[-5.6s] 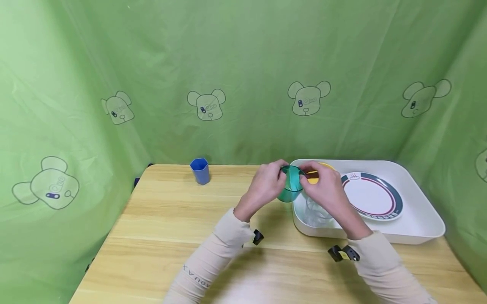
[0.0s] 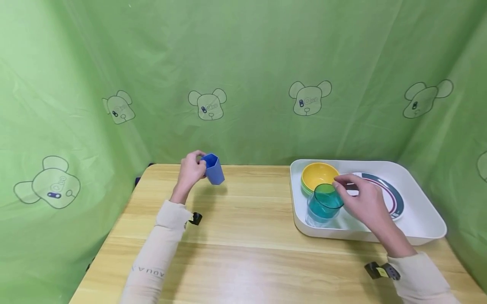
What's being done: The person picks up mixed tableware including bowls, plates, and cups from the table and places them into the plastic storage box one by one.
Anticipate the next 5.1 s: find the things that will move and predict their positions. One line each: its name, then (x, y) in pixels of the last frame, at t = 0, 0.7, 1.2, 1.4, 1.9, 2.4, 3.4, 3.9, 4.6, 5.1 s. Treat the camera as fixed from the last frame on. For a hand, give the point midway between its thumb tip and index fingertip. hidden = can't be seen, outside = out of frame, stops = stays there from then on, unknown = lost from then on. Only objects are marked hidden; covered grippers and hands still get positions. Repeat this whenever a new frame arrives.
blue hexagonal cup: (213, 169) (226, 171) (238, 175) (245, 179) (263, 182) (274, 184) (283, 182) (289, 184) (323, 176) (331, 186)
left hand: (218, 159) (231, 160) (245, 162) (252, 164) (267, 167) (278, 168) (291, 169) (297, 168) (279, 169) (264, 172)
right hand: (345, 181) (338, 174) (328, 169) (326, 169) (316, 169) (307, 169) (304, 170) (310, 166) (348, 157) (356, 167)

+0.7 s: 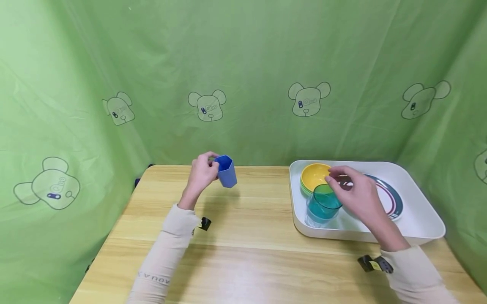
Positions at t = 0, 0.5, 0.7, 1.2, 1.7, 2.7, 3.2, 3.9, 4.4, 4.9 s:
blue hexagonal cup: (226, 171) (238, 176) (245, 180) (262, 182) (273, 184) (283, 183) (289, 184) (323, 176) (331, 185) hidden
left hand: (230, 161) (244, 162) (251, 165) (267, 167) (278, 169) (290, 169) (297, 169) (279, 170) (263, 172) unknown
right hand: (337, 174) (327, 170) (325, 170) (315, 169) (307, 170) (303, 170) (310, 167) (347, 158) (355, 167) unknown

